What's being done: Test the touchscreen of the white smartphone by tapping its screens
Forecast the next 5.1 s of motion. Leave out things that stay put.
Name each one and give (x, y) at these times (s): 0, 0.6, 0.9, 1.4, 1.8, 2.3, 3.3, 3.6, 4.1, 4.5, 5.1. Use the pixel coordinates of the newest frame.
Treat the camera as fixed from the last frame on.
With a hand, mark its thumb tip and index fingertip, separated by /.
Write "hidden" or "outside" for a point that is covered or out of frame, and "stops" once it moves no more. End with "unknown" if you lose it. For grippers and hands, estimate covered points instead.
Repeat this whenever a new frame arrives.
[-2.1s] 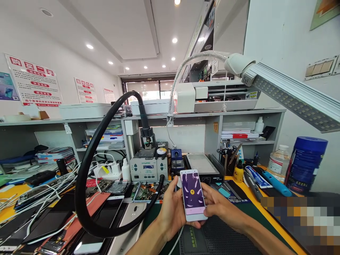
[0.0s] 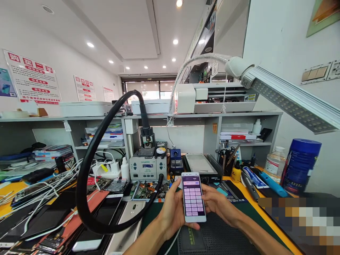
right hand: (200, 195)/(188, 185) (197, 201)/(187, 188) (197, 201)/(188, 188) (197, 203)/(188, 188) (198, 206)/(188, 188) (201, 207)/(189, 188) (199, 178)/(190, 191) (200, 180)/(190, 190) (199, 183)/(191, 191) (199, 194)/(190, 189) (202, 177)/(188, 186)

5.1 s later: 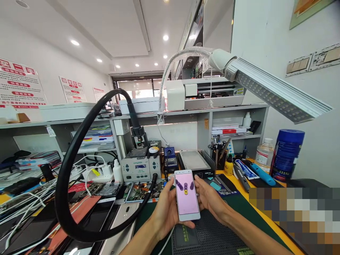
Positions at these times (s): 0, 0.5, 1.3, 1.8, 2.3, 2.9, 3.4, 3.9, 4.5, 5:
left hand: (174, 177)/(195, 186) (187, 195)/(192, 189) (173, 177)/(195, 185) (177, 179)/(197, 189) (178, 180)/(197, 190) (175, 178)/(196, 190) (174, 176)/(196, 188) (172, 176)/(194, 188) (176, 178)/(192, 187) (187, 196)/(191, 189)
right hand: (193, 174)/(180, 184) (194, 175)/(181, 184) (190, 178)/(183, 186) (197, 172)/(184, 187) (186, 187)/(184, 190) (193, 174)/(182, 187) (192, 174)/(183, 187) (185, 186)/(182, 188) (193, 197)/(182, 186) (192, 192)/(182, 184)

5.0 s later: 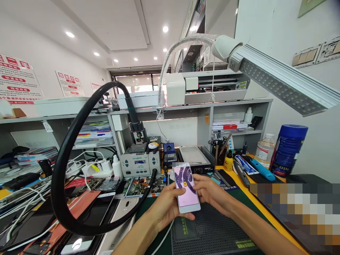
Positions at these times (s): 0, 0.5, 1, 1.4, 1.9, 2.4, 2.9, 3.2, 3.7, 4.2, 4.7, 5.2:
left hand: (187, 191)/(191, 184) (177, 194)/(190, 182) (183, 199)/(190, 184) (187, 198)/(189, 185) (186, 209)/(192, 184) (180, 196)/(190, 189) (179, 175)/(194, 183) (172, 170)/(194, 183) (171, 170)/(193, 181) (170, 171)/(190, 180) (171, 171)/(191, 181) (173, 172)/(192, 182)
right hand: (192, 187)/(182, 180) (191, 188)/(184, 179) (199, 201)/(183, 179) (197, 200)/(182, 179) (197, 191)/(184, 179) (186, 185)/(183, 184) (193, 173)/(186, 183) (193, 172)/(186, 183) (193, 197)/(182, 179) (194, 204)/(181, 176) stops

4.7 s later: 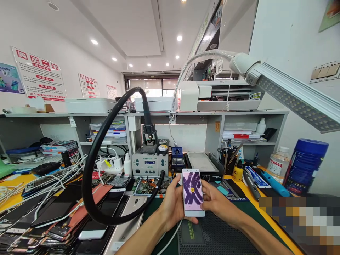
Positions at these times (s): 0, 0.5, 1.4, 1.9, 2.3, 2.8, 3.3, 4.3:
white smartphone: (193, 192) (193, 194) (193, 194) (193, 195) (193, 195) (193, 195) (187, 187) (190, 189)
left hand: (181, 174)/(200, 186) (182, 175)/(200, 188) (182, 175)/(200, 189) (182, 176)/(201, 190) (182, 176)/(201, 188) (182, 175)/(200, 186) (175, 171)/(194, 178) (178, 172)/(197, 180)
right hand: (203, 210)/(190, 184) (201, 210)/(190, 184) (198, 194)/(188, 183) (197, 201)/(188, 184) (196, 199)/(188, 184) (197, 200)/(189, 184) (195, 190)/(199, 172) (195, 190)/(196, 177)

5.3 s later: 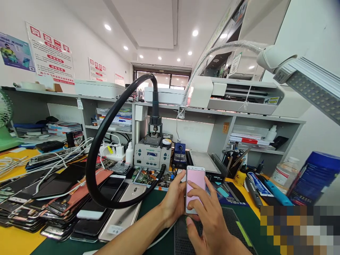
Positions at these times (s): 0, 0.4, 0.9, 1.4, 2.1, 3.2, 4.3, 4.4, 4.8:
right hand: (193, 221)/(190, 216) (193, 222)/(191, 219) (201, 207)/(200, 206) (201, 204)/(201, 204) (196, 204)/(198, 205) (202, 206)/(202, 211) (202, 211)/(199, 213) (201, 213)/(197, 215) (205, 209)/(203, 212)

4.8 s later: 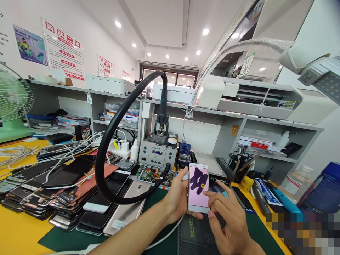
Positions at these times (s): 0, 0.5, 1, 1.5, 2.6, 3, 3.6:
left hand: (186, 167)/(206, 184) (185, 165)/(205, 181) (186, 165)/(205, 181) (191, 167)/(209, 183) (192, 170)/(210, 189) stops
right hand: (212, 213)/(210, 216) (212, 209)/(210, 213) (219, 201)/(218, 206) (209, 202)/(199, 179) (204, 211)/(197, 182) stops

